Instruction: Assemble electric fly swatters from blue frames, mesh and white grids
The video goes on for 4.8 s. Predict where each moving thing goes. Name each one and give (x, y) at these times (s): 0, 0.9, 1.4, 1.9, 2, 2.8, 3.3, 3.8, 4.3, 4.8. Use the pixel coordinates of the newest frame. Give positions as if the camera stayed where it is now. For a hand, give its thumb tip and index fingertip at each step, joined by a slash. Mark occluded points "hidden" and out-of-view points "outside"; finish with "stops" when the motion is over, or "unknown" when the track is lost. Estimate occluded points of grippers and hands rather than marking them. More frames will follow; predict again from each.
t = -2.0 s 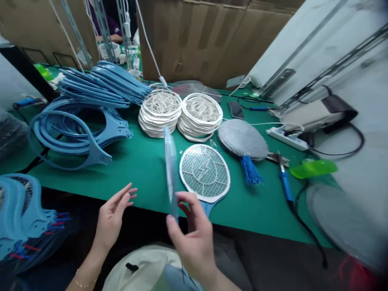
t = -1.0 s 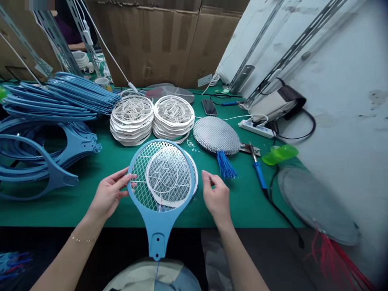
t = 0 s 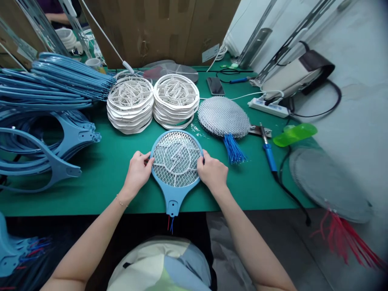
blue swatter head with mesh: (176, 163) (178, 155) (177, 164) (177, 166) (177, 165) (177, 168) (176, 168) (177, 165) (176, 152) (176, 164)
left hand: (154, 157)/(154, 152) (181, 181)/(187, 163) (179, 171)/(181, 152) (176, 159)/(170, 138) (176, 160)/(169, 138) (183, 154)/(181, 132) (183, 155)/(180, 130) (181, 146)/(178, 127) (179, 178)/(178, 156) (173, 163)/(162, 137)
right hand: (203, 158)/(205, 151) (173, 178)/(184, 157) (192, 155)/(203, 140) (184, 146)/(190, 132) (184, 146)/(189, 134) (184, 140)/(181, 132) (180, 142)/(179, 131) (188, 136)/(185, 127) (175, 169)/(188, 148) (188, 154)/(198, 137)

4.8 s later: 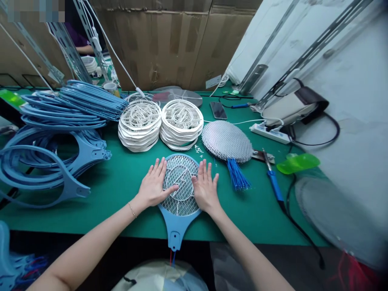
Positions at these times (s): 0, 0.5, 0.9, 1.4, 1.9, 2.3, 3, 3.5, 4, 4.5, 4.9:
blue swatter head with mesh: (179, 188) (180, 194) (180, 196) (179, 192) (183, 187) (183, 183) (187, 205) (186, 215) (189, 236) (176, 237) (168, 235)
left hand: (177, 187)/(167, 159) (183, 181)/(177, 154) (190, 179)/(191, 155) (188, 169)/(187, 150) (181, 173)/(171, 150) (187, 199)/(181, 172) (156, 218)/(161, 202) (130, 227)/(138, 212) outside/(183, 269) (141, 288)/(162, 273) (111, 282)/(123, 267)
right hand: (192, 178)/(202, 163) (193, 169)/(200, 153) (188, 169)/(192, 154) (191, 168)/(199, 153) (191, 168)/(198, 153) (192, 166)/(199, 151) (224, 198)/(216, 189) (241, 230)/(221, 209) (211, 279)/(197, 258) outside/(186, 255) outside/(205, 285)

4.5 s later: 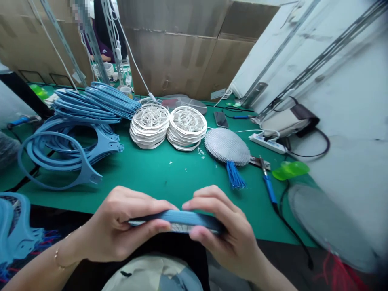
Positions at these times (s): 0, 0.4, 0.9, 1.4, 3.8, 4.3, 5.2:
blue swatter head with mesh: (179, 220) (172, 219) (202, 220) (173, 176) outside stops
blue swatter frame: hidden hidden hidden hidden (161, 172) (184, 182) (187, 183)
blue swatter frame: hidden hidden hidden hidden (50, 156) (67, 164) (142, 184)
stack of blue swatter frames: (70, 147) (70, 147) (70, 147) (70, 147) (70, 147) (70, 147) (78, 154)
left hand: (163, 223)/(177, 214) (144, 212)/(156, 199) (183, 263)/(230, 236) (121, 150)/(133, 132) (81, 142)/(84, 144) (70, 208)/(77, 177) (106, 178)/(111, 157)
right hand: (203, 242)/(195, 206) (220, 240)/(207, 226) (226, 263)/(208, 234) (205, 210)/(219, 216) unknown

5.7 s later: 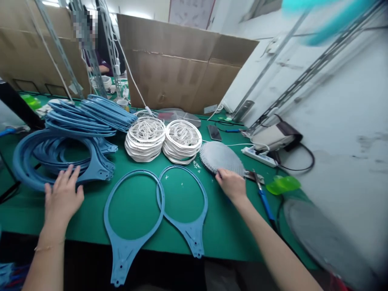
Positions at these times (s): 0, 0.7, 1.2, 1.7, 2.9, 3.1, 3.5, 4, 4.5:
blue swatter frame: (182, 200) (182, 200) (182, 199) (190, 194) (202, 211) stops
left hand: (85, 182)/(81, 167) (120, 206)/(116, 190) (187, 252)/(194, 223) (195, 236)/(208, 234) (146, 220)/(151, 203) (148, 221)/(153, 203) (148, 220)/(153, 203) (148, 221)/(153, 203) (150, 208)/(149, 186)
right hand: (220, 173)/(219, 170) (220, 176)/(222, 172) (214, 179)/(214, 168) (226, 166)/(224, 167) (231, 183)/(234, 186) (237, 173)/(239, 177) (237, 183)/(241, 189) (243, 179)/(252, 185) (249, 173)/(249, 173)

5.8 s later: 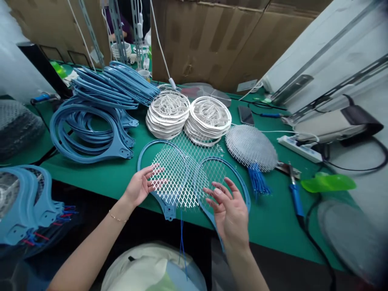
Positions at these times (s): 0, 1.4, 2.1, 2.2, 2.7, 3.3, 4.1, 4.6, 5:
round metal mesh with blue wire: (176, 175) (158, 160) (170, 163) (169, 164) (163, 171) (160, 168) stops
round metal mesh with blue wire: (199, 164) (222, 186) (215, 184) (215, 184) (215, 184) (215, 184) (213, 186) (213, 186) (221, 189)
left hand: (154, 168)/(159, 164) (135, 162)/(133, 154) (158, 200)/(139, 166) (156, 203)/(140, 167) (155, 207)/(138, 163) (153, 207)/(152, 176) (193, 223)/(197, 204) (189, 212)/(193, 202) (195, 213)/(196, 188)
right hand: (214, 188)/(225, 179) (232, 203)/(236, 189) (185, 172)/(186, 173) (183, 174)/(184, 175) (173, 185)/(173, 187) (178, 191)/(180, 189) (240, 199)/(241, 201) (240, 192)/(240, 191) (249, 198)/(251, 193)

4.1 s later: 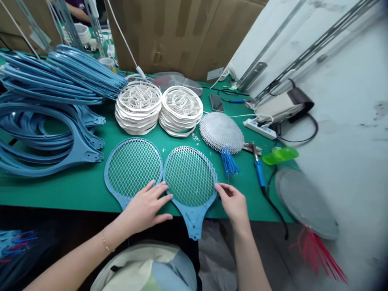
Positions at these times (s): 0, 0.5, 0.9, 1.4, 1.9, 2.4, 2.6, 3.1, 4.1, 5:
white plastic grid: hidden hidden hidden hidden hidden (143, 94) (143, 94) (139, 95) outside (139, 172)
white plastic grid: hidden hidden hidden hidden hidden (186, 100) (186, 100) (184, 102) (195, 185) (195, 185)
left hand: (174, 217)/(176, 196) (169, 207)/(172, 196) (173, 206)/(172, 181) (182, 211)/(178, 171) (181, 211)/(183, 177) (180, 209)/(183, 185) (183, 211)/(186, 184) (133, 115)/(136, 106) (96, 67)/(101, 68) (126, 193)/(123, 171)
right hand: (215, 183)/(217, 185) (214, 177)/(215, 175) (221, 181)/(223, 176) (214, 188)/(218, 185) (214, 188)/(218, 184) (219, 185)/(224, 178) (201, 182)/(203, 175) (186, 119)/(181, 118) (202, 153)/(189, 150) (139, 139)/(137, 140)

